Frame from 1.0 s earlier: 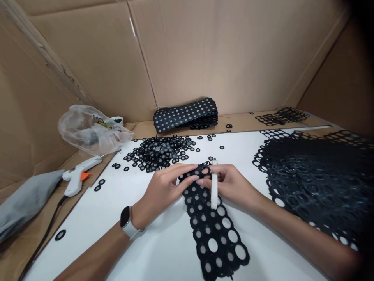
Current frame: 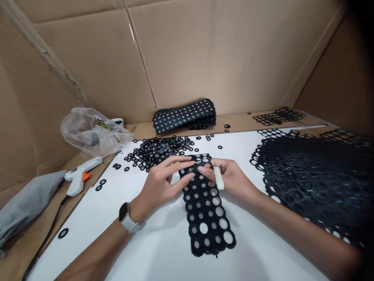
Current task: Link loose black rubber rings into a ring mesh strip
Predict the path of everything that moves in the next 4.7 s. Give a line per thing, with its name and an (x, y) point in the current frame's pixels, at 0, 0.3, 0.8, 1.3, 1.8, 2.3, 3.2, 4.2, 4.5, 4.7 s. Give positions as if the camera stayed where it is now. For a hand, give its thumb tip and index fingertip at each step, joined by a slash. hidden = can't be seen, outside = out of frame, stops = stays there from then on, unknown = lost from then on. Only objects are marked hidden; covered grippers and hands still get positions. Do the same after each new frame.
black rubber ring mesh strip: (206, 207) (205, 204) (203, 206) (206, 203) (208, 198) (203, 195) (205, 199) (203, 195) stops
white craft knife: (219, 176) (213, 183) (210, 186) (211, 181) (220, 177) (213, 188) (218, 179) (243, 164) (239, 174) (238, 174)
left hand: (190, 173)/(195, 163) (191, 175)/(198, 164) (186, 161)/(187, 171) (162, 149)/(161, 146) (194, 176)/(200, 164) (192, 167)/(192, 178) (191, 177)/(195, 169) (192, 175)/(193, 173) (193, 177)/(195, 171) (193, 176)/(195, 171)
right hand: (197, 172)/(209, 179) (196, 180)/(196, 175) (195, 182)/(201, 186) (196, 177)/(202, 181) (198, 179)/(200, 171) (195, 182)/(199, 186) (196, 183)/(206, 182) (224, 152)/(207, 161) (215, 164)/(208, 170) (212, 166)/(209, 169)

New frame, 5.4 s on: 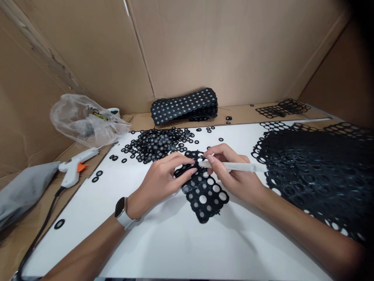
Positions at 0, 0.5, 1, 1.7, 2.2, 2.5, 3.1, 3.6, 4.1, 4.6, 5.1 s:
white craft knife: (233, 166) (242, 166) (229, 167) (235, 165) (228, 167) (229, 163) (229, 159) (229, 161) (227, 166) (241, 156) (228, 167)
right hand: (208, 159)/(206, 158) (216, 157)/(210, 156) (210, 160)/(206, 157) (219, 162)/(209, 155) (214, 160)/(206, 157) (214, 159)/(207, 156) (215, 156)/(208, 154) (214, 157)/(207, 160) (209, 159)/(205, 165) (225, 141)/(221, 155) (204, 169)/(218, 163)

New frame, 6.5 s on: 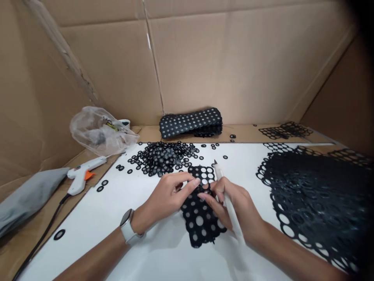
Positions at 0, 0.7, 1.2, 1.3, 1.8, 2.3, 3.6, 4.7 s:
black rubber ring mesh strip: (202, 207) (197, 209) (199, 202) (198, 199) (195, 192) (200, 186) (196, 182) (202, 185)
white craft knife: (228, 203) (222, 194) (233, 190) (233, 191) (221, 209) (234, 184) (235, 203) (231, 207)
left hand: (200, 181)/(199, 194) (167, 156)/(168, 148) (197, 193)/(203, 181) (196, 190)/(201, 177) (191, 174)/(190, 188) (174, 167)/(184, 164) (162, 149)/(166, 153) (202, 180)/(206, 182)
right hand: (207, 195)/(221, 201) (202, 195)/(215, 192) (206, 185)/(222, 186) (207, 185)/(222, 186) (205, 201)/(216, 211) (210, 180)/(225, 181) (207, 189)/(220, 194) (210, 193)/(222, 203)

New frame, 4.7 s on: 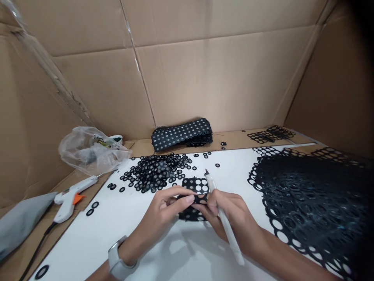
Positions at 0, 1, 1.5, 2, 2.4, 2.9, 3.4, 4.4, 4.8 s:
black rubber ring mesh strip: (195, 199) (190, 206) (194, 204) (194, 205) (192, 203) (196, 204) (196, 204) (191, 208) (195, 206)
white craft knife: (224, 219) (232, 213) (227, 196) (223, 209) (228, 206) (226, 205) (226, 198) (227, 212) (231, 201)
left hand: (193, 194)/(199, 196) (170, 172)/(175, 175) (191, 197)/(196, 188) (195, 196)/(195, 195) (170, 172)/(174, 181) (183, 188)/(189, 186) (186, 194)/(191, 182) (161, 168)/(166, 173) (186, 200)/(189, 179)
right hand: (204, 207)/(215, 217) (199, 207)/(221, 209) (200, 192)/(219, 193) (201, 202)/(218, 209) (201, 199)/(220, 204) (198, 197)/(216, 201) (202, 196)/(216, 196) (203, 213)/(217, 209) (203, 196)/(220, 199)

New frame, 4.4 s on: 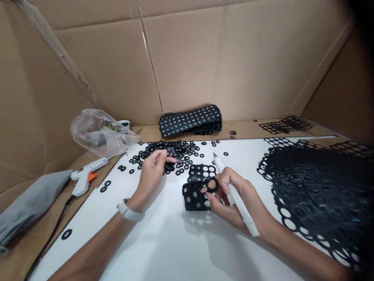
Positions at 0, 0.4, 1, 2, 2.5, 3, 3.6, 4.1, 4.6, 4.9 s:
black rubber ring mesh strip: (199, 190) (203, 189) hidden (205, 222) (205, 222) (205, 222) (205, 222) (206, 218) stops
white craft knife: (236, 196) (241, 187) (247, 177) (226, 180) (223, 178) (226, 174) (230, 173) (237, 172) (232, 178) (234, 179)
left hand: (169, 152)/(173, 157) (194, 183)/(197, 164) unknown
right hand: (210, 195)/(226, 193) (211, 180)/(229, 184) (225, 161)/(234, 178) (217, 181)/(222, 176) (215, 180)/(221, 175) (216, 175)/(224, 171) (214, 176)/(225, 171) (215, 178)/(233, 171) (208, 183)/(222, 174) (208, 184)/(222, 177)

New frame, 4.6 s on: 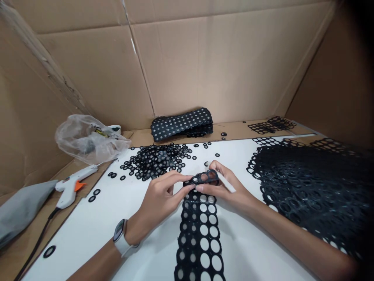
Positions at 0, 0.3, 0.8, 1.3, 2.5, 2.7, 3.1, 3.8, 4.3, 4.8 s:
black rubber ring mesh strip: (199, 222) (200, 222) (200, 223) (200, 224) (201, 229) (200, 231) (202, 225) (202, 229) (202, 242) (202, 235)
white craft knife: (223, 180) (224, 180) (225, 181) (223, 181) (220, 188) (219, 194) (223, 183) (220, 188) (219, 193) (218, 183)
left hand: (192, 186)/(194, 178) (192, 185)/(194, 182) (194, 184)/(197, 178) (195, 184)/(199, 180) (194, 180)/(196, 190) (177, 165)/(177, 174) (171, 164)/(171, 154) (190, 183)/(191, 189) (168, 159)/(170, 169) (178, 171)/(181, 168)
right hand: (199, 186)/(213, 176) (200, 186)/(213, 178) (200, 185)/(215, 180) (199, 186)/(214, 181) (194, 191)/(210, 186) (192, 195)/(209, 191) (200, 180)/(213, 180) (201, 186)/(214, 186) (200, 191)/(213, 190) (197, 188)/(212, 180)

